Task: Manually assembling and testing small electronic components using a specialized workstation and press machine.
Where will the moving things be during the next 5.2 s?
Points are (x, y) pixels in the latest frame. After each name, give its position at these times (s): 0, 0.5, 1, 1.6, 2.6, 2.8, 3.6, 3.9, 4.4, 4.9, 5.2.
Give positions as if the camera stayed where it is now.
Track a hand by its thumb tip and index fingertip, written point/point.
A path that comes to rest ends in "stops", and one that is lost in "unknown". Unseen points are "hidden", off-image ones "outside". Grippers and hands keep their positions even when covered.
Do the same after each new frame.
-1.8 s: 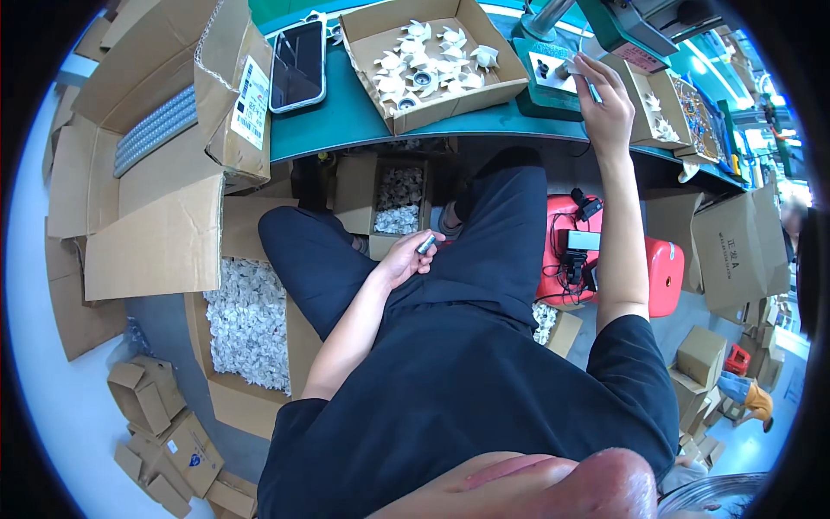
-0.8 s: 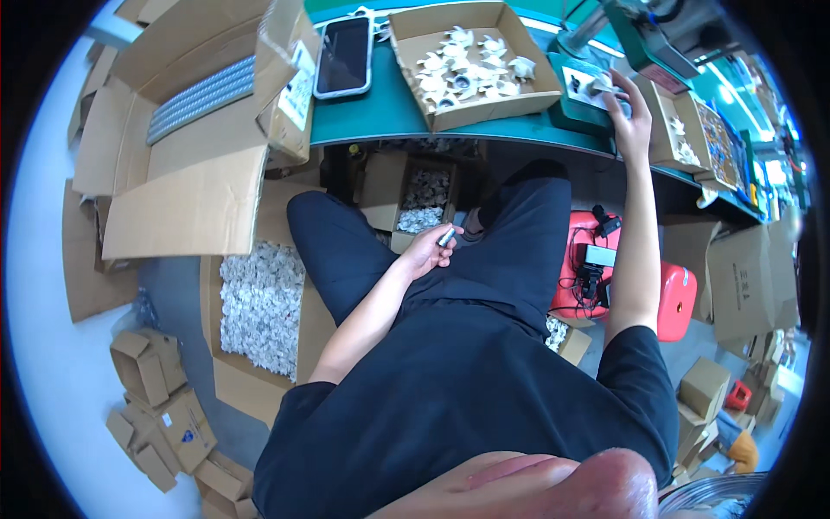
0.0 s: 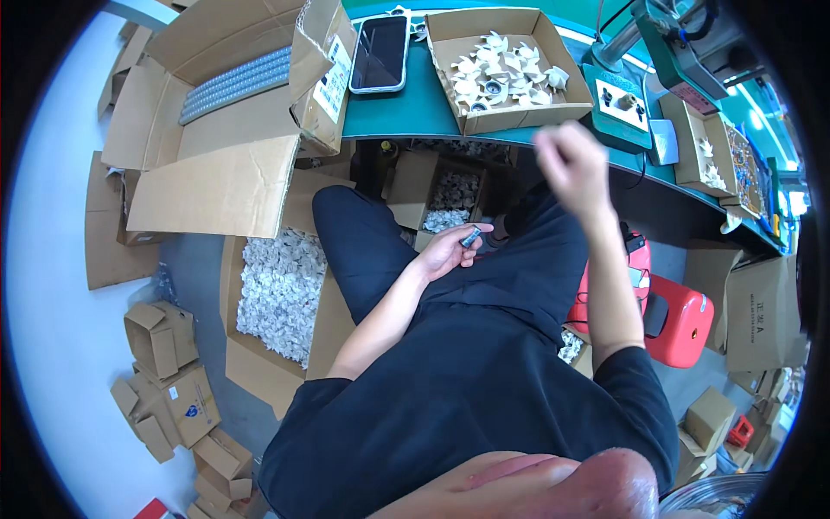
stack of small metal rings: (471, 237) (488, 236) (476, 240) (478, 239) (477, 238) (475, 237) (480, 237) (473, 236) (480, 227) (484, 228) (484, 236)
white plastic impeller: hidden hidden hidden (697, 135) (643, 95) (640, 98) (643, 100) (635, 101) (558, 78) hidden hidden
small metal ring: hidden (589, 141) (619, 97) (628, 99) (628, 99) (628, 99) hidden hidden hidden hidden hidden
small metal ring: hidden hidden hidden hidden hidden hidden hidden hidden hidden (570, 139) (622, 103)
left hand: (472, 227)/(488, 230) (491, 224)/(517, 214) (480, 232)/(499, 229) (480, 230)/(495, 231) (481, 229)/(495, 230) (479, 229)/(493, 228) (481, 230)/(495, 231) (474, 225)/(485, 227) (477, 213)/(496, 207) (482, 215)/(507, 191) (487, 224)/(506, 210)
right hand: (535, 143)/(536, 136) (580, 152)/(587, 143) (633, 94)/(641, 98) (698, 138)/(698, 126) (646, 109)/(650, 93) (643, 110)/(644, 95) (657, 100)/(652, 91) (639, 105)/(644, 90) (553, 85)/(561, 59) (568, 145)/(572, 131) (626, 96)/(634, 90)

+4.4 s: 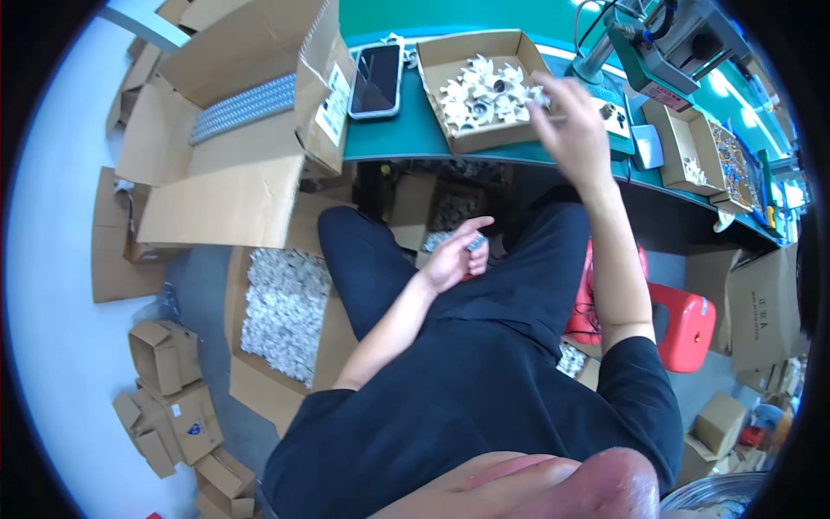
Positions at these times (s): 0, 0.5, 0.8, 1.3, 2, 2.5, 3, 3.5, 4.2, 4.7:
white plastic impeller: hidden hidden hidden hidden (680, 131) (617, 107) (612, 106) (619, 110) (551, 84) hidden
small metal ring: hidden (554, 153) (604, 115) (605, 112) (605, 112) (605, 112) (605, 112) hidden hidden hidden
left hand: (472, 229)/(489, 223) (474, 229)/(498, 206) (481, 239)/(499, 226) (473, 243)/(488, 239) (471, 244)/(483, 239) unknown
right hand: (534, 103)/(539, 78) (553, 158)/(556, 146) (606, 108)/(614, 101) (686, 164)/(694, 161) (678, 131)/(683, 125) (617, 113)/(618, 101) (611, 117)/(611, 99) (637, 100)/(633, 95) (558, 87)/(568, 64) (491, 237)/(490, 220)

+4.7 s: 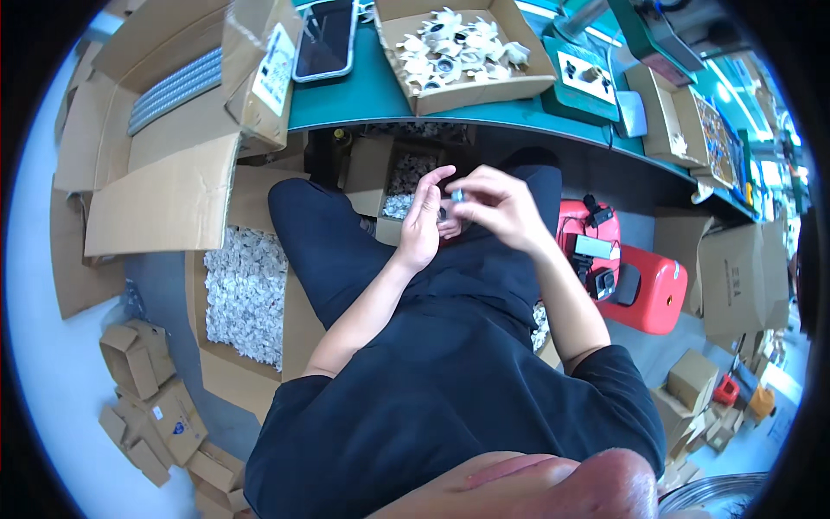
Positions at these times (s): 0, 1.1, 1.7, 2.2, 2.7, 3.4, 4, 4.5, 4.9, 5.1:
white plastic impeller: hidden hidden (600, 73) (600, 68) (604, 69) (571, 88) hidden hidden hidden hidden
small metal ring: (458, 196) (589, 76) (589, 76) (589, 76) hidden hidden hidden hidden hidden hidden
small metal ring: hidden hidden hidden hidden hidden (424, 213) (452, 172) (587, 75) stops
left hand: (429, 188)/(453, 171) (437, 204)/(449, 206) (436, 208)/(448, 210) (449, 210)/(459, 214) (434, 206)/(445, 210) (420, 195)/(435, 185) (405, 182)/(442, 160) (417, 206)/(430, 210) (424, 208)/(433, 215) (428, 208)/(435, 215)
right hand: (460, 208)/(457, 189) (667, 128)/(677, 132) (602, 77)/(608, 62) (598, 77)/(600, 61) (623, 65)/(621, 56) (574, 80)/(591, 63) (453, 194)/(450, 172) (584, 67)/(596, 65) (676, 130)/(677, 125) (673, 149)/(672, 144)

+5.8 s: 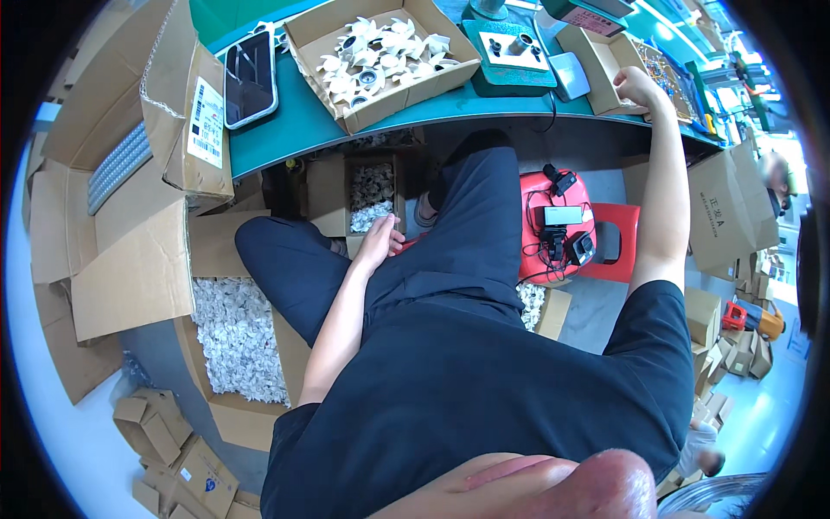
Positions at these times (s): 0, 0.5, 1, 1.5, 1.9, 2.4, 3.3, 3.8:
white plastic impeller: hidden (620, 69) (556, 38) (538, 42) (553, 26) hidden hidden hidden
right hand: (621, 95)/(616, 86) (615, 74)/(618, 71) (566, 36)/(551, 28) (541, 33)/(536, 37) (558, 30)/(551, 33) (557, 34)/(550, 20) (429, 53)/(427, 39) (400, 237)/(384, 221)

